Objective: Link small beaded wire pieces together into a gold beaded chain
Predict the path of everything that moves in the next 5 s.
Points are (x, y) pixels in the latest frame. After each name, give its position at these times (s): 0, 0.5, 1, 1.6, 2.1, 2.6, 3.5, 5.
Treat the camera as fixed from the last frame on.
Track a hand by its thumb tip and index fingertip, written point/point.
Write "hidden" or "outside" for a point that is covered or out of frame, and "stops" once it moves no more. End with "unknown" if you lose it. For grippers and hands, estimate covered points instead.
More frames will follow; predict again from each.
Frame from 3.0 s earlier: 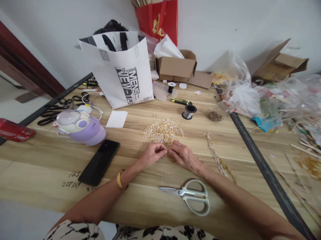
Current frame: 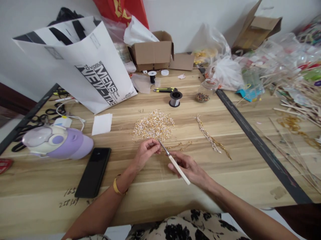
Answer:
white-handled scissors: (173, 161) (174, 161) (182, 167) (178, 182) stops
gold beaded chain: (177, 146) (177, 146) (176, 146) (174, 149) (170, 148) (165, 150) (165, 149) (170, 147)
left hand: (163, 146)/(161, 148) (163, 146)/(161, 148) (162, 144)/(160, 147) (162, 144)/(160, 145) (162, 146)/(161, 142) (162, 148)/(161, 145) (149, 144)/(147, 141) (151, 146)/(146, 144)
right hand: (169, 166)/(165, 155) (169, 165)/(165, 156) (177, 168)/(171, 157) (189, 186)/(174, 179) (178, 164)/(174, 160) (166, 155)/(160, 149) (180, 154)/(176, 152) (192, 148)/(189, 148)

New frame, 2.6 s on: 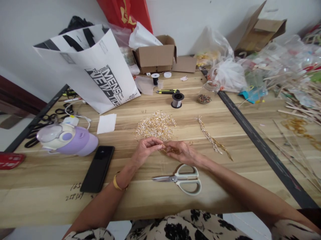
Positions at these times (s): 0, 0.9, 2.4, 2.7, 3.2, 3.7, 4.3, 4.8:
gold beaded chain: (166, 149) (166, 148) (171, 146) (172, 145) (171, 147) (171, 146) (169, 144) (169, 148)
left hand: (163, 147)/(162, 144) (151, 142)/(149, 139) (152, 145)/(148, 143) (150, 146)/(146, 144) (150, 147)/(145, 145) (149, 148)/(145, 145) (145, 144)/(141, 142) (148, 147)/(148, 147)
right hand: (167, 154)/(161, 148) (180, 153)/(176, 152) (193, 148)/(190, 148) (193, 144)/(192, 144) (193, 144)/(190, 143) (193, 141)/(193, 142) (192, 143)/(190, 140) unknown

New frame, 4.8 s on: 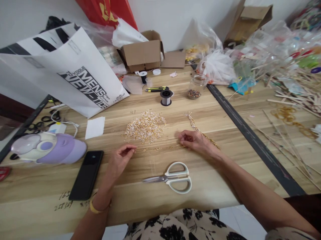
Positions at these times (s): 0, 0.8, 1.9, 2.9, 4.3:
gold beaded chain: (157, 148) (159, 152) (156, 152) (166, 146) (172, 141)
left hand: (135, 150)/(136, 149) (139, 156)/(135, 162) (136, 157)/(134, 162) (157, 148)/(157, 151) (170, 157)/(172, 145)

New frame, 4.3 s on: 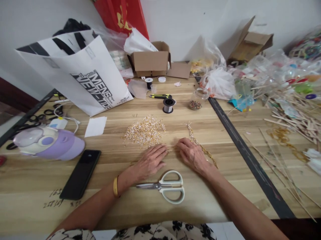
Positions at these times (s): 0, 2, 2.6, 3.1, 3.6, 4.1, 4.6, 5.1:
gold beaded chain: (170, 149) (147, 151) stops
left hand: (166, 165)/(169, 153) (169, 171)/(173, 159) (169, 171)/(172, 158) (168, 170)/(174, 158) (168, 171)/(172, 158) (163, 163)/(166, 157) (153, 144)/(151, 148) (152, 143)/(151, 147)

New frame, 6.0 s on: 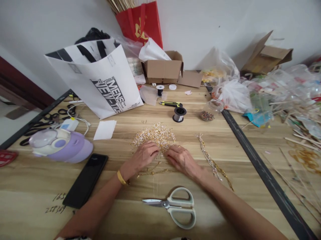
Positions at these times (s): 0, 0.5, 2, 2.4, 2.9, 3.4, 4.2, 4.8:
gold beaded chain: (157, 171) (157, 171) (157, 171) (161, 167) (160, 169) (160, 170) (164, 171) (167, 172)
left hand: (160, 151)/(159, 155) (143, 153)/(142, 156) (153, 152)/(154, 154) (151, 159)/(150, 162) (139, 171)/(136, 173) (136, 173)/(135, 173) (143, 170)/(138, 170) (154, 160)/(152, 164)
right hand: (167, 156)/(167, 158) (162, 153)/(161, 155) (169, 150)/(168, 153) (175, 144)/(175, 147) (186, 154)/(188, 157) (187, 157)/(187, 158) (185, 156)/(186, 157) (182, 151)/(182, 153)

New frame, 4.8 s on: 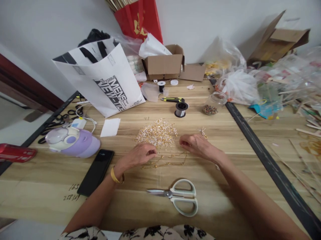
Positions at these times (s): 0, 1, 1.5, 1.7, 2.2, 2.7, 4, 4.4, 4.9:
gold beaded chain: (166, 162) (164, 163) (161, 163) stops
left hand: (156, 154)/(155, 157) (165, 145)/(165, 148) (165, 143)/(164, 147) (165, 144)/(165, 147) (167, 144)/(167, 147) (164, 142)/(166, 144) (163, 139)/(168, 141) (166, 139)/(168, 141) (166, 139)/(166, 141)
right hand: (184, 145)/(184, 147) (179, 140)/(179, 141) (175, 148)/(173, 151) (178, 146)/(175, 148) (173, 145)/(174, 146) (170, 143)/(171, 145) (169, 143)/(167, 144) stops

